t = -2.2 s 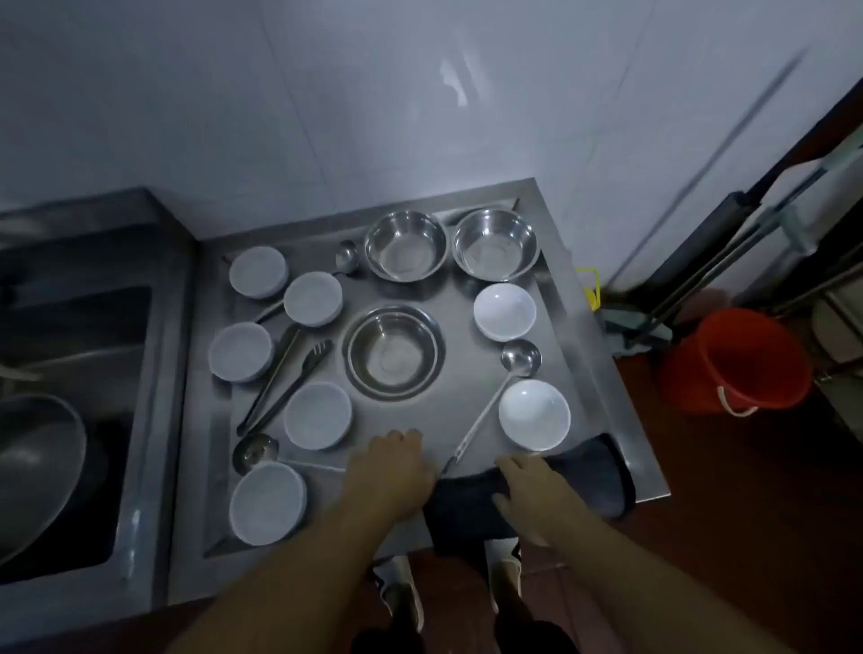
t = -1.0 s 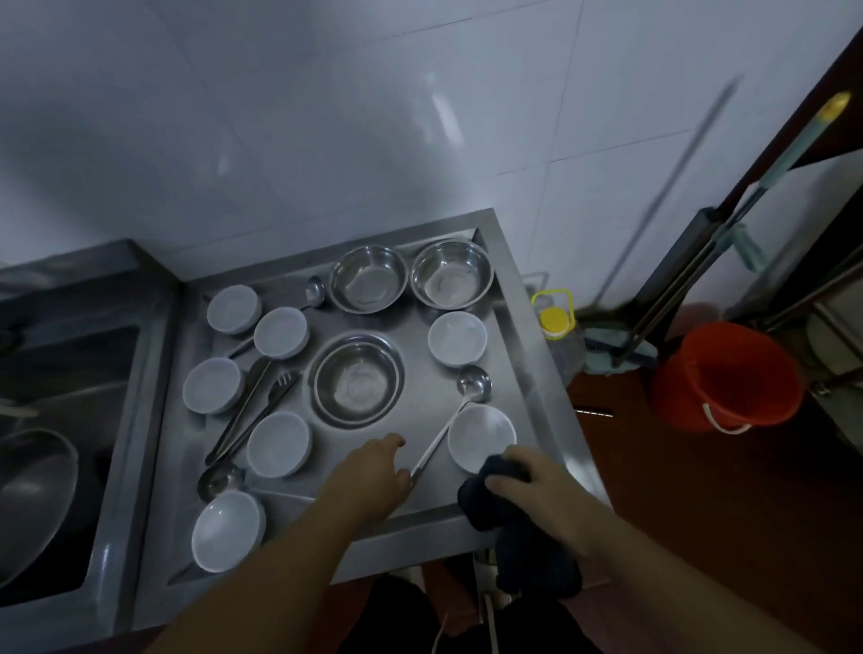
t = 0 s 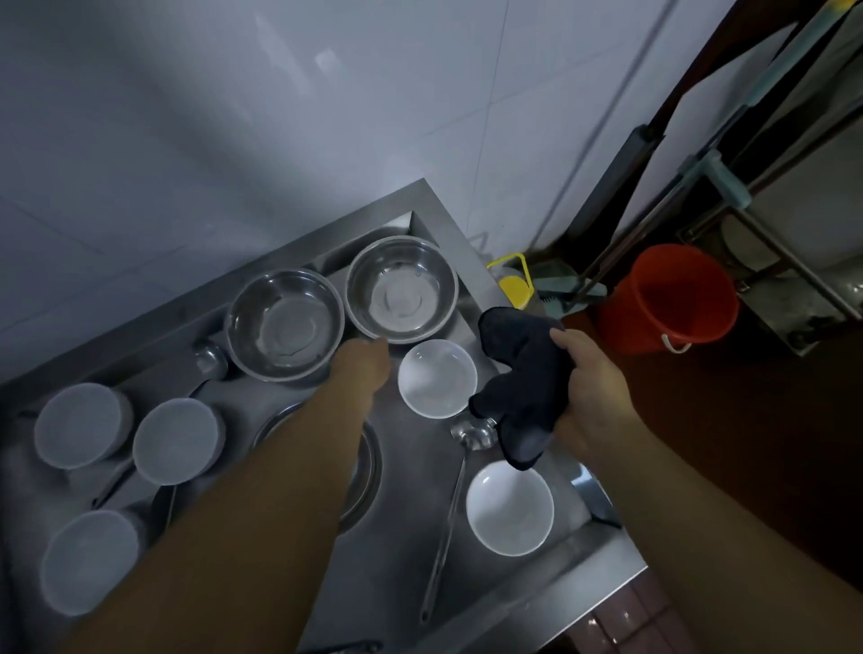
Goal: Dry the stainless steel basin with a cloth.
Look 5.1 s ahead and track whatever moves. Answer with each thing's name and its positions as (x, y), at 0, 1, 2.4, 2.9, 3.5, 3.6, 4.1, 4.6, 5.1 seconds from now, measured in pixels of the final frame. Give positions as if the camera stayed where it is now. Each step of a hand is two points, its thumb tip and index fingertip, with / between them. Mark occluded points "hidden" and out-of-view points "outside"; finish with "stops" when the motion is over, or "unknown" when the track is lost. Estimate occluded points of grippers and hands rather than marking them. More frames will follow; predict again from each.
dark cloth: (522, 382) (536, 438) outside (417, 586) (321, 603) (318, 566) outside outside outside
stainless steel basin: (401, 290) (398, 362) outside (277, 613) (401, 636) (367, 616) (356, 563) (314, 618) (225, 565)
left hand: (366, 345)/(366, 347) (367, 404)/(375, 393) outside outside outside outside outside outside outside/(162, 648)
right hand: (550, 336)/(533, 343) (529, 365)/(532, 378) outside (367, 521)/(354, 439) (317, 517)/(297, 493) (333, 508)/(283, 453) (290, 588)/(219, 592) (369, 574)/outside outside

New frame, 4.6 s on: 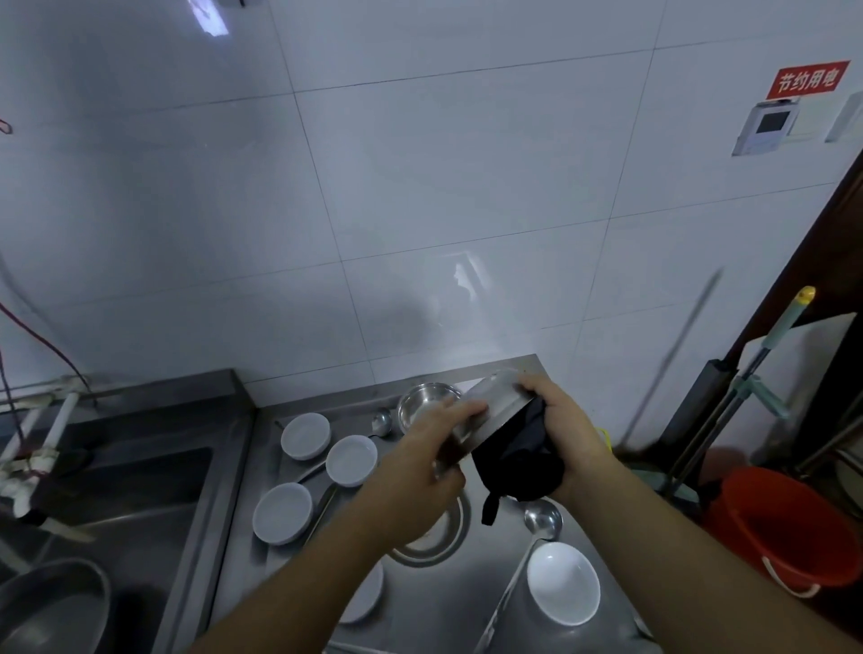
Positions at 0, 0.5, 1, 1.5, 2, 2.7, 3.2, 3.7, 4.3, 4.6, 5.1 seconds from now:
dark cloth: (518, 458) (502, 485) (520, 454) (466, 397) (518, 405) (464, 447) (499, 412) (497, 453) (581, 473) (624, 479) (632, 475)
stainless steel basin: (485, 414) (457, 403) (420, 413) (466, 449) (473, 421) (439, 380) (480, 447) (465, 400) (525, 428) (565, 417) (568, 425)
left hand: (458, 471)/(479, 398) (416, 425)/(436, 418) (390, 391)/(406, 389) (448, 407)/(473, 386) (448, 396)/(473, 371) (447, 387)/(463, 357) (464, 420)/(490, 400) (480, 426)/(510, 402) (565, 477)/(590, 447) (588, 457)/(592, 433) (519, 439)/(518, 431)
right hand: (514, 374)/(490, 399) (500, 390)/(472, 412) (528, 403)/(518, 413) (460, 419)/(444, 377) (501, 342)/(478, 359) (486, 389)/(484, 383) (488, 352)/(472, 357) (500, 395)/(468, 407) (563, 425)/(564, 420) (615, 443)/(619, 428) (612, 431)/(617, 422)

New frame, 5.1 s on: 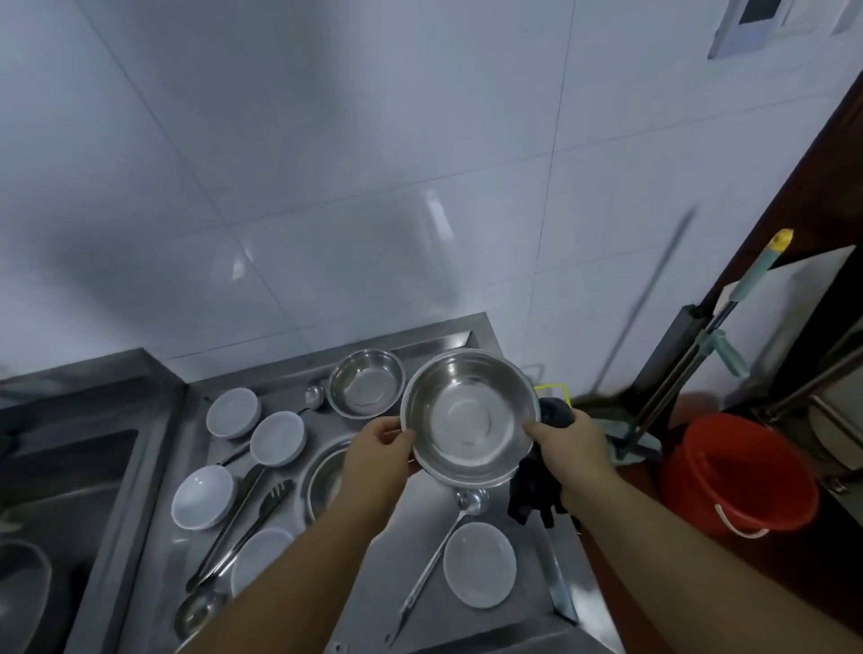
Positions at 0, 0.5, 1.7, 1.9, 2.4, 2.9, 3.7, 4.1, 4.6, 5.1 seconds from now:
dark cloth: (538, 472) (503, 407) (481, 396) (479, 397) (480, 410) (484, 410) (294, 493) (217, 450) (232, 529) (263, 483)
stainless steel basin: (469, 418) (452, 368) (434, 359) (443, 367) stops
stainless steel basin: (365, 383) (365, 383) (365, 383) (365, 383) (362, 390) (334, 394) (320, 455) (193, 453) (189, 415) (275, 421)
left hand: (413, 436)/(415, 425) (410, 383)/(412, 384) (397, 365)/(397, 368) (376, 383)/(375, 376) (349, 425)/(354, 428) (319, 414)/(325, 422) (259, 509)/(289, 478) (119, 532)/(155, 491) (124, 509)/(137, 450) (200, 491)/(185, 404)
right hand: (521, 422)/(530, 410) (495, 381)/(502, 376) (473, 376)/(484, 380) (475, 377)/(486, 379) (474, 388)/(488, 391) (465, 377)/(488, 387) (264, 505)/(257, 441) (201, 430)/(185, 379) (195, 469)/(213, 485) (245, 412)/(235, 421)

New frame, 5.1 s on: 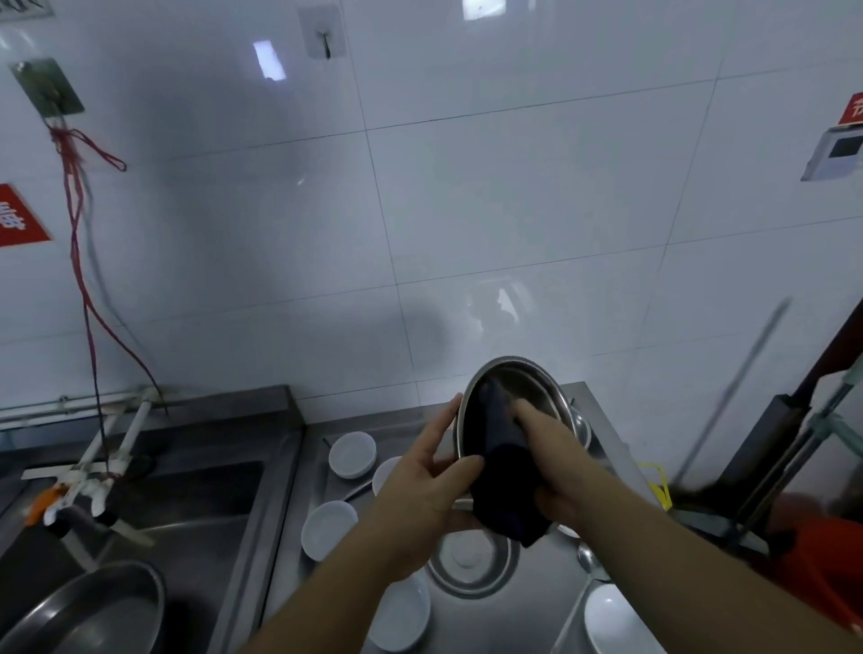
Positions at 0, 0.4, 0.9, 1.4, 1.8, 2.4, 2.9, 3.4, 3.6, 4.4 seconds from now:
dark cloth: (504, 472) (501, 421) (498, 445) (529, 470) (531, 506) (557, 470) (522, 502) (522, 431) (484, 430) (540, 419)
stainless steel basin: (515, 421) (503, 402) (530, 447) (514, 419) (536, 424) (531, 438) (485, 424) (468, 448) (485, 484) (485, 435)
left hand: (485, 461)/(465, 395) (483, 436)/(452, 376) (494, 450)/(486, 415) (495, 444)/(468, 389) (510, 468)/(494, 408) (508, 502)/(525, 432) (437, 443)/(458, 435) (445, 425)/(463, 425) (466, 441)/(497, 428) (451, 414)/(473, 401)
right hand: (496, 410)/(474, 421) (511, 384)/(511, 378) (490, 424)/(486, 398) (538, 435)/(537, 435) (502, 439)/(491, 450) (555, 383)/(527, 415) (539, 406)/(509, 426) (530, 412)/(511, 408) (477, 462)/(465, 415) (545, 376)/(524, 376)

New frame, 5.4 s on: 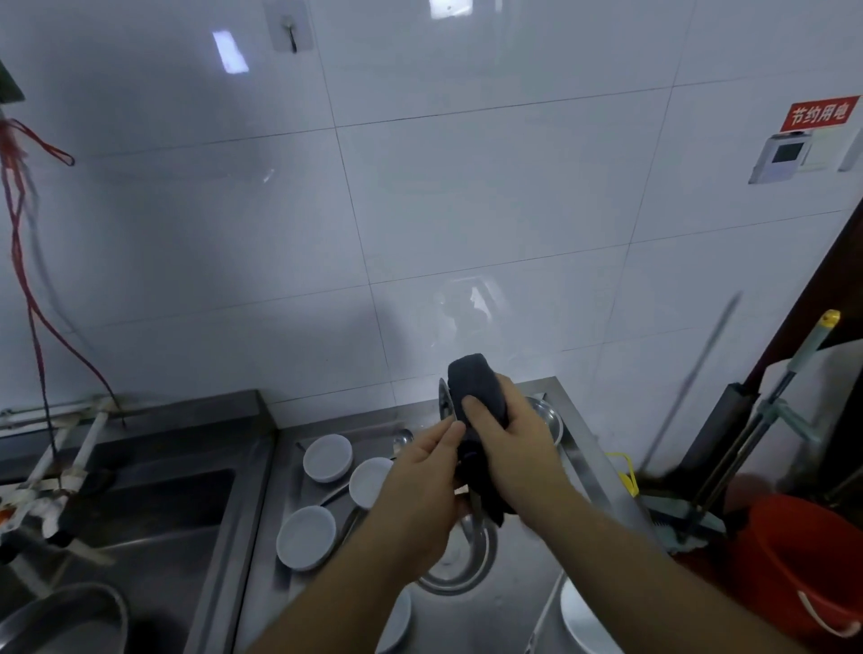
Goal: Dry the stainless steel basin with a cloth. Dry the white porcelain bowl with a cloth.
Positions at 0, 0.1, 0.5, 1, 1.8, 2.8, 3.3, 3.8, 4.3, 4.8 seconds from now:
dark cloth: (477, 418) (481, 419) (493, 487) (596, 489) (680, 511) (581, 425) (573, 432) (592, 447) (616, 467) (582, 462)
stainless steel basin: (461, 445) (470, 464) (455, 421) (538, 452) (605, 472) (531, 417) (525, 423) stops
white porcelain bowl: (552, 500) (552, 500) (552, 500) (552, 500) (552, 500) (552, 500) (552, 500) (552, 500) (543, 492) (539, 477)
left hand: (455, 425)/(481, 416) (461, 430)/(490, 425) (472, 438)/(501, 429) (582, 502)/(590, 513) (543, 471)/(561, 483) (493, 417)/(497, 418) (485, 420)/(486, 418) (522, 478)/(515, 482) (527, 489)/(521, 508) (530, 492)/(535, 489)
right hand: (466, 395)/(460, 384) (474, 388)/(466, 376) (493, 416)/(458, 436) (581, 411)/(565, 421) (662, 463)/(656, 461) (572, 412)/(574, 400) (566, 419)/(571, 423) (579, 437)/(593, 442) (614, 447)/(608, 442) (581, 449)/(573, 424)

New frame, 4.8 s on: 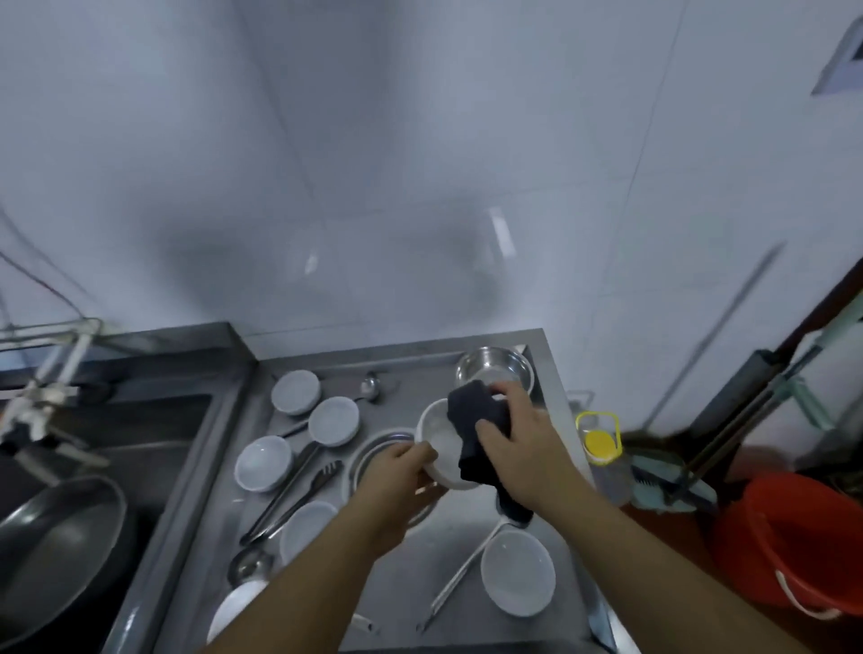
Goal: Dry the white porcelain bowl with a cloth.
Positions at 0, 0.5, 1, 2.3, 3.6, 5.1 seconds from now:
dark cloth: (479, 438) (363, 430) (265, 474) (249, 476) (259, 512) (199, 422)
white porcelain bowl: (449, 444) (345, 438) (276, 482) (234, 433) (202, 440) (219, 434)
left hand: (434, 458)/(444, 455) (324, 424)/(360, 419) (231, 438)/(310, 446) (201, 433)/(280, 410) (180, 447)/(232, 368) (196, 411)/(231, 407)
right hand: (481, 423)/(479, 396) (361, 431)/(358, 388) (260, 473)/(232, 456) (254, 415)/(237, 422) (220, 425)/(207, 440) (190, 412)/(194, 387)

